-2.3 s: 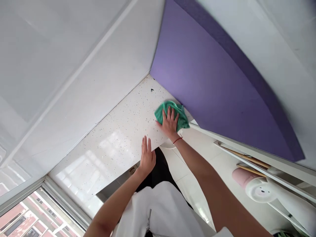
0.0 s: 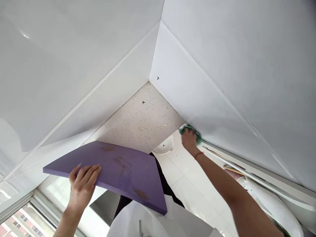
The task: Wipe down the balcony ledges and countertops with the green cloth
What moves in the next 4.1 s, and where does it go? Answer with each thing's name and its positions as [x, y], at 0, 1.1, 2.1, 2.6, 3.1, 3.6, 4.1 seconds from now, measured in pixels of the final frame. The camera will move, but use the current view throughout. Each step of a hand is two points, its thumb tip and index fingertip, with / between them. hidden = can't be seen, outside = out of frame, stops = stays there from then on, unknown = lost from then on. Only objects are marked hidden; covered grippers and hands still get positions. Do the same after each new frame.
green cloth: [191, 134] [176, 119] [180, 131] [113, 129] [127, 142] [136, 147] [120, 158]
purple foam mat: [111, 171] [110, 173] [90, 192] [91, 226] outside outside outside
left hand: [89, 170]/[100, 169] [90, 173]/[99, 172] [49, 227]/[61, 212] unknown
right hand: [182, 133]/[181, 133] [172, 123]/[171, 115] [178, 128]/[177, 120] [103, 133]/[105, 127] [129, 151]/[122, 146] [129, 156]/[128, 147] [123, 166]/[116, 161]

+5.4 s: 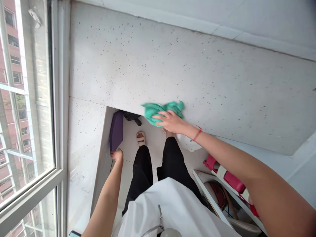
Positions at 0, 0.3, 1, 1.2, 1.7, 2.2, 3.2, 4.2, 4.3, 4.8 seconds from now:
green cloth: [162, 113] [253, 145] [274, 129] [256, 123] [220, 85] [307, 88] [173, 108] [286, 129] [282, 129] [276, 124]
purple foam mat: [117, 132] [126, 132] stops
left hand: [122, 148]/[117, 150] [140, 159]/[139, 162] [280, 129]/[247, 134] [234, 111]/[229, 106] [215, 87]/[211, 76] [311, 96]/outside [170, 117]/[163, 104] [294, 141]/[284, 122] [293, 143]/[289, 123] [278, 138]/[300, 124]
right hand: [165, 123]/[156, 127] [236, 149]/[226, 145] [297, 134]/[263, 130] [289, 120]/[274, 114] [219, 84]/[218, 69] [310, 92]/outside [174, 117]/[168, 105] unknown

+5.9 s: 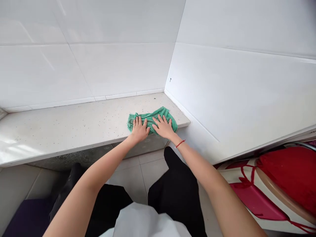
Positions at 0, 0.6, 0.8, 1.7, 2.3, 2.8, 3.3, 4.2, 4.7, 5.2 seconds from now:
green cloth: [153, 122] [157, 99] [157, 97] [151, 118] [140, 102] [137, 129] [124, 105] [130, 129] [50, 126] [82, 113]
left hand: [148, 126]/[145, 118] [155, 98]/[156, 95] [157, 97]/[157, 95] [147, 118]/[145, 112] [137, 103]/[137, 99] [135, 134]/[136, 125] [121, 105]/[122, 101] [126, 134]/[125, 125] [45, 130]/[44, 125] [85, 113]/[81, 109]
right hand: [150, 124]/[152, 117] [157, 96]/[157, 96] [158, 96]/[158, 95] [148, 117]/[146, 112] [139, 102]/[138, 99] [136, 131]/[136, 122] [122, 105]/[123, 102] [127, 131]/[127, 124] [46, 127]/[47, 123] [86, 112]/[84, 109]

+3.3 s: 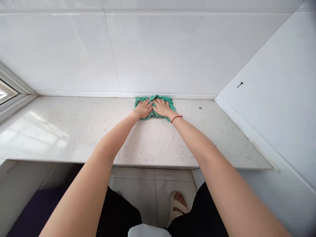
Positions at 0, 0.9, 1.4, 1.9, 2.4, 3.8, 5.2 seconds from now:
green cloth: [155, 107] [161, 148] [71, 118] [104, 109] [206, 118] [223, 140] [174, 148]
left hand: [152, 108]/[152, 102] [156, 155]/[155, 139] [65, 123]/[66, 116] [108, 109]/[104, 103] [208, 120]/[205, 112] [229, 143]/[221, 129] [170, 162]/[171, 145]
right hand: [153, 107]/[152, 102] [156, 150]/[156, 136] [67, 118]/[69, 113] [109, 109]/[108, 103] [211, 119]/[209, 112] [229, 144]/[222, 133] [176, 160]/[173, 146]

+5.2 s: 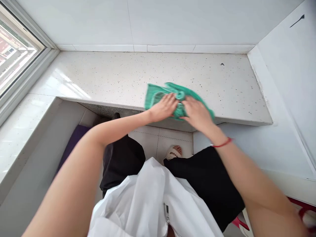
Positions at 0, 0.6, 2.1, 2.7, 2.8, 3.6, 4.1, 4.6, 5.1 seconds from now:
green cloth: [178, 103] [151, 100] [244, 109] [107, 95] [88, 92] [19, 163] [4, 179] [65, 93] outside
left hand: [171, 112]/[176, 100] [140, 108]/[147, 94] [248, 113]/[252, 105] [103, 105]/[100, 86] [87, 102]/[80, 85] [22, 177]/[0, 173] [26, 179]/outside [70, 99]/[60, 86] [5, 194]/outside
right hand: [177, 113]/[178, 102] [142, 104]/[147, 95] [247, 116]/[252, 104] [101, 106]/[101, 87] [82, 103]/[81, 87] [16, 168]/[12, 167] [19, 170]/[3, 172] [61, 91]/[63, 84] outside

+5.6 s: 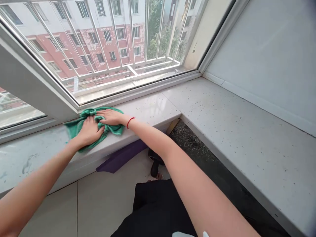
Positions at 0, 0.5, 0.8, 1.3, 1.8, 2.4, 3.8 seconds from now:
green cloth: [95, 126] [171, 98] [222, 126] outside [198, 98] [256, 123] [214, 116]
left hand: [103, 125]/[97, 117] [176, 101]/[169, 90] [231, 133]/[224, 114] outside [199, 95]/[194, 88] [267, 126]/[257, 113] [215, 118]/[209, 107]
right hand: [98, 123]/[95, 116] [176, 97]/[173, 92] [234, 128]/[230, 120] outside [201, 95]/[200, 89] [272, 129]/[267, 117] [215, 120]/[217, 111]

